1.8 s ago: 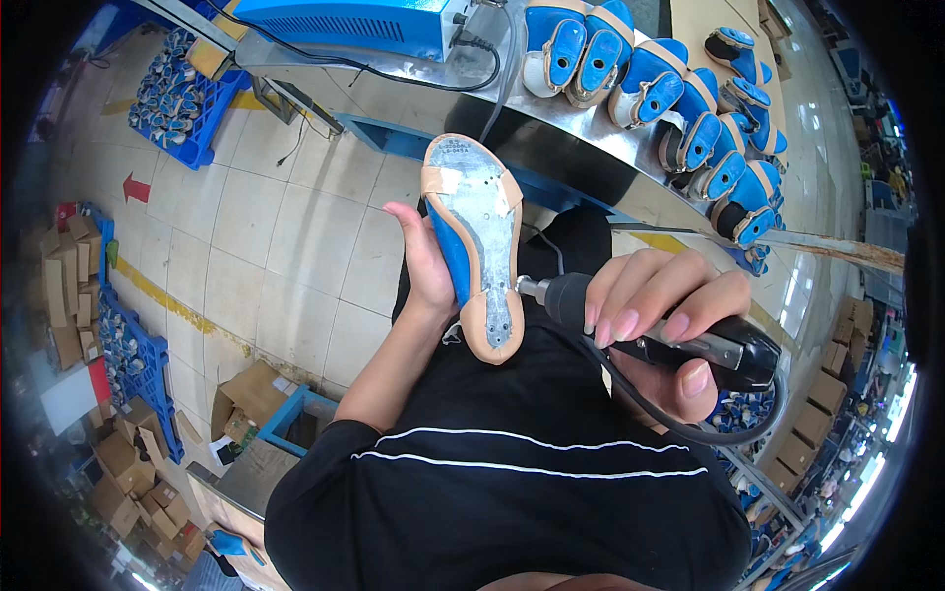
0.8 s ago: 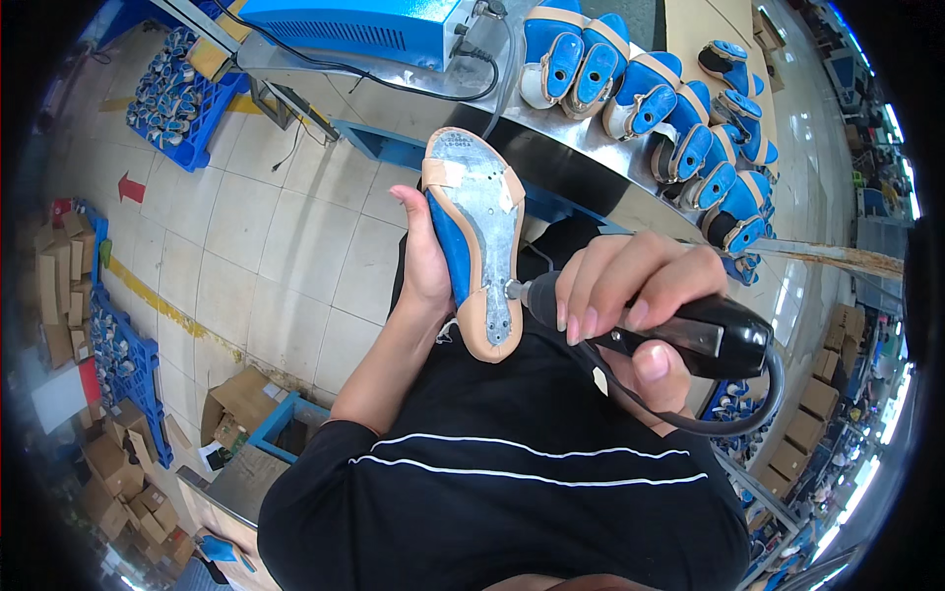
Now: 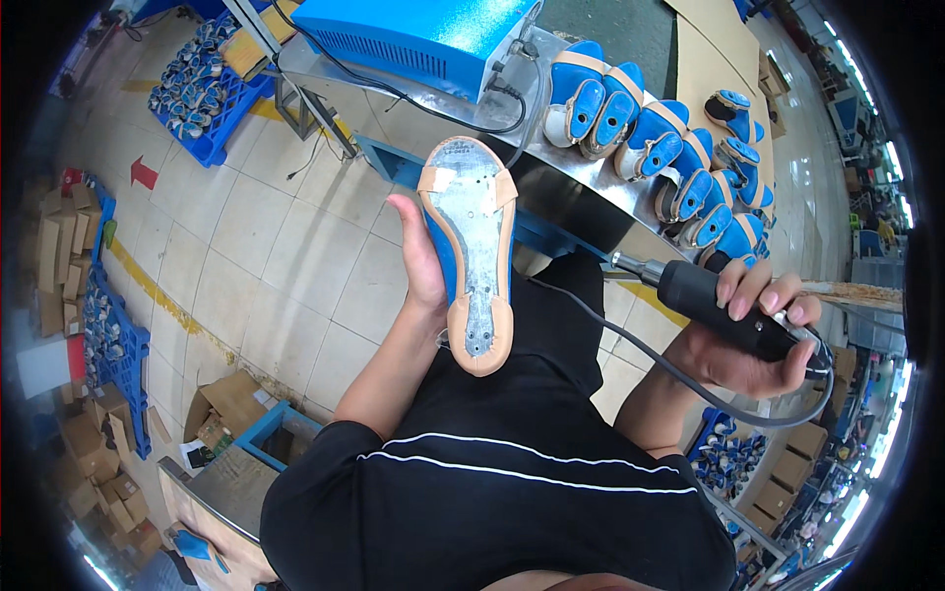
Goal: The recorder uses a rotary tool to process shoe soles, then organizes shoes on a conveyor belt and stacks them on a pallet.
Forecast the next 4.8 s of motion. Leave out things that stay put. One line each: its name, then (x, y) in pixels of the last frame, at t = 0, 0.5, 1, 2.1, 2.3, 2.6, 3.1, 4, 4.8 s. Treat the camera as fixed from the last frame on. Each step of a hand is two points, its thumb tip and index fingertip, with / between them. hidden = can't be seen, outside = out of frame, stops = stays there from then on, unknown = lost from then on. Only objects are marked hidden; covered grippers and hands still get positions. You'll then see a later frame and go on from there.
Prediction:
black corded rotary tool: (723, 303) (680, 405) (660, 435) (798, 372) (794, 380) (804, 380) (821, 396) (852, 309) (737, 386)
beige sandal on blue last: (471, 251) (489, 266) (512, 284) (736, 113) (756, 76) (749, 141) (738, 134) stops
beige sandal on blue last: (734, 115) (734, 115) (734, 115) (734, 115) (734, 115) (734, 115) (739, 124) (730, 72) (555, 314)
left hand: (382, 200)/(475, 191) (396, 205)/(493, 188) (427, 216)/(523, 204) (742, 121)/(722, 87) (745, 93)/(745, 67) (736, 144)/(740, 137) (728, 135)/(728, 112) (736, 57)/(717, 80) (501, 326)/(563, 296)
right hand: (808, 361)/(794, 319) (722, 508)/(738, 435) (656, 501)/(675, 448) (822, 398)/(813, 382) (820, 400)/(812, 385) (829, 399)/(818, 386) (841, 416)/(835, 401) (885, 321)/(872, 308) (777, 511)/(784, 413)

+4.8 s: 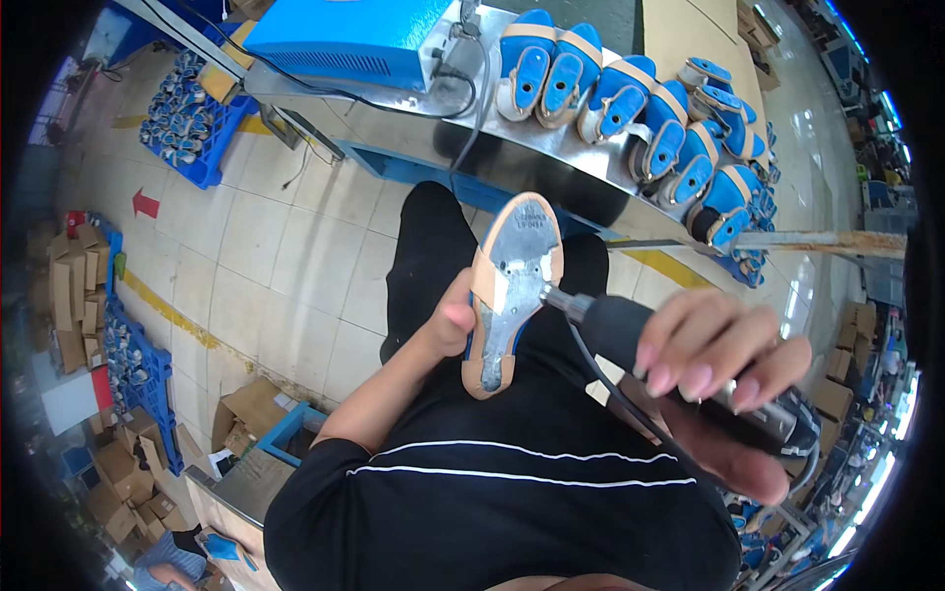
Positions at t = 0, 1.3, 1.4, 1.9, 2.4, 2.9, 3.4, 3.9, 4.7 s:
black corded rotary tool: (687, 362) (687, 427) (678, 437) (676, 382) (634, 327) (639, 301) (658, 324) (615, 381) (587, 390)
beige sandal on blue last: (509, 293) (539, 346) (538, 344) (519, 317) (512, 294) (518, 300) (517, 308) (513, 310) (502, 315)
left hand: (447, 310)/(528, 273) (523, 389)/(543, 331) (527, 385)/(542, 327) (448, 350)/(530, 310) (457, 315)/(525, 298) (479, 326)/(533, 299) (484, 332)/(534, 300) (461, 318)/(536, 296) (462, 344)/(527, 307)
right hand: (747, 516)/(748, 396) (740, 533)/(732, 422) (703, 539)/(709, 423) (780, 482)/(763, 390) (760, 447)/(715, 329) (776, 373)/(713, 282) (766, 398)/(741, 316) (708, 484)/(690, 388) (620, 469)/(636, 389)

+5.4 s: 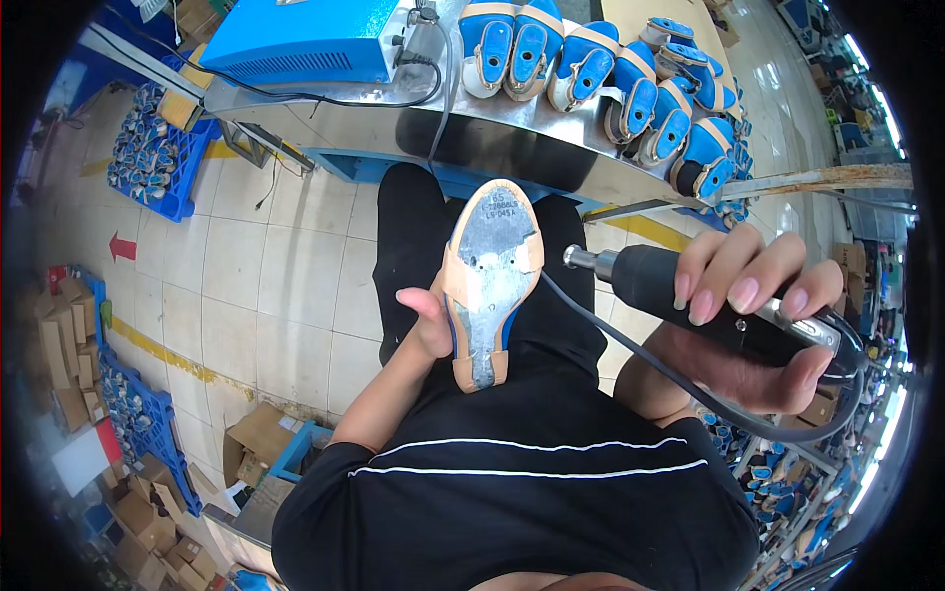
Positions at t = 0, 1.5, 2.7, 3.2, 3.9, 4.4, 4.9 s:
black corded rotary tool: (712, 303) (744, 278) (713, 267) (701, 250) (656, 323) (574, 335) (565, 342)
beige sandal on blue last: (489, 284) (494, 284) (501, 268) (501, 276) (481, 262) stops
left hand: (398, 297)/(484, 229) (405, 292)/(487, 229) (421, 261)/(507, 221) (426, 274)/(509, 233) (405, 241)/(485, 208) (419, 232)/(491, 213) (420, 233)/(489, 212)
right hand: (822, 393)/(797, 311) (830, 320)/(801, 270) (723, 357)/(722, 279) (695, 309)/(697, 244) (691, 439)/(690, 346) (589, 415)/(580, 349) (572, 427)/(572, 360)

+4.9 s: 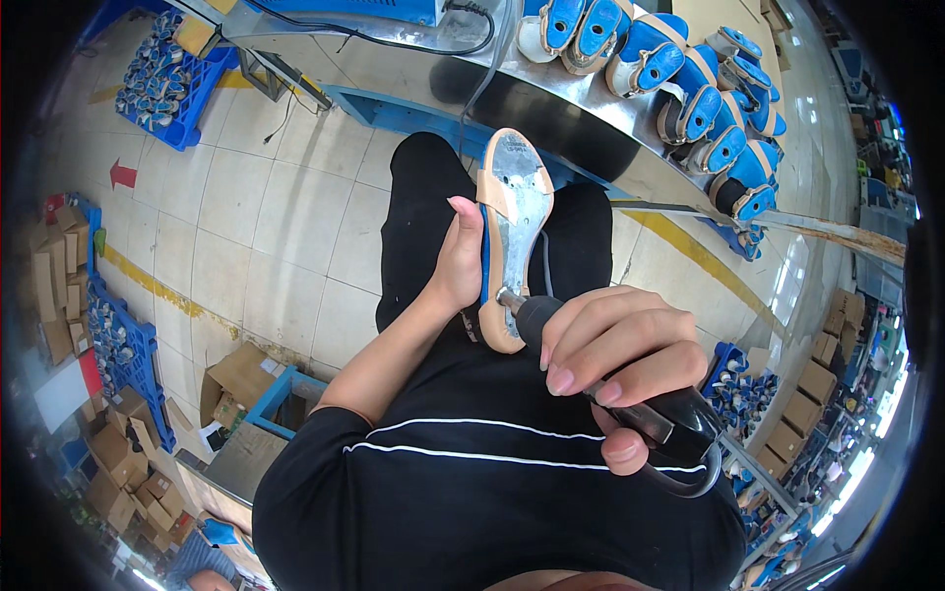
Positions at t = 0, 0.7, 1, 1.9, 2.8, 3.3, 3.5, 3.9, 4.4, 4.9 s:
black corded rotary tool: (613, 369) (608, 374) (615, 364) (643, 344) (649, 336) (732, 331) (718, 369) (692, 395) (696, 354) (702, 262)
beige sandal on blue last: (511, 239) (509, 244) (509, 241) (485, 239) (494, 242) (485, 248) (492, 253) (502, 258) (508, 251) (483, 228)
left hand: (448, 198)/(522, 185) (454, 203)/(523, 195) (448, 196)/(524, 188) (400, 182)/(497, 163) (410, 180)/(508, 167) (392, 183)/(516, 174) (398, 184)/(520, 173) (416, 185)/(519, 174) (426, 172)/(534, 169) (373, 175)/(492, 143)
right hand: (603, 462)/(618, 393) (563, 432)/(605, 390) (573, 419)/(613, 376) (634, 421)/(670, 353) (603, 369)/(638, 322) (823, 412)/(824, 365) (787, 443)/(788, 386) (685, 455)/(712, 395) (653, 391)/(698, 347) (786, 270)/(775, 248)

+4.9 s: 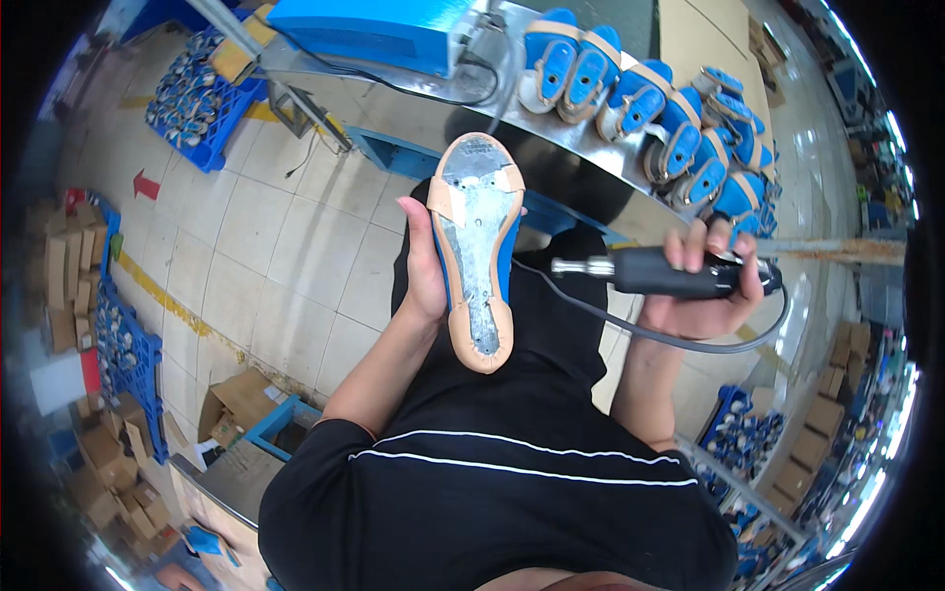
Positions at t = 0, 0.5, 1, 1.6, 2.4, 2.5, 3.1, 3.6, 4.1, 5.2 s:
black corded rotary tool: (672, 272) (730, 311) (757, 459) (773, 458) (776, 345) (786, 349) (869, 352) (879, 200) (814, 81) hidden
beige sandal on blue last: (475, 248) (462, 232) (580, 316) (596, 355) (715, 28) (727, 25) (725, 83) (714, 58) stops
left hand: (386, 200)/(487, 180) (350, 188)/(495, 146) (516, 288)/(580, 265) (570, 375)/(558, 321) (720, 41)/(699, 19) (716, 51)/(714, 20) (706, 86)/(712, 71) (633, 19)/(626, 0) outside outside
right hand: (753, 269)/(738, 249) (791, 326)/(782, 316) (776, 526)/(789, 478) (792, 496)/(800, 458) (802, 358)/(793, 350) (814, 360)/(805, 353) (890, 369)/(882, 356) (902, 218)/(890, 211) (855, 105)/(840, 97) unknown

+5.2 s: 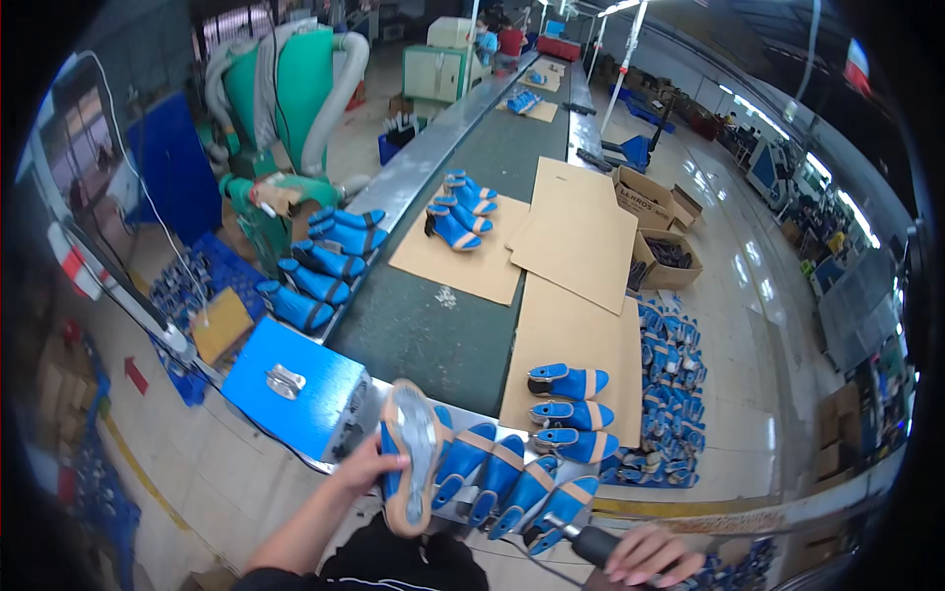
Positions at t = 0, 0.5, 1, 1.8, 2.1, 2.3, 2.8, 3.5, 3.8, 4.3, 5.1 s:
black corded rotary tool: (620, 556) outside outside outside outside outside outside outside outside outside outside
beige sandal on blue last: (409, 455) (380, 541) outside outside outside outside outside outside (381, 590) (388, 590) outside
left hand: (408, 460)/(413, 431) (345, 505)/(404, 522) (352, 583)/(402, 587) outside outside outside outside (351, 583)/(405, 582) (357, 580)/(406, 580) stops
right hand: outside/(661, 586) outside outside outside outside outside outside outside outside outside outside

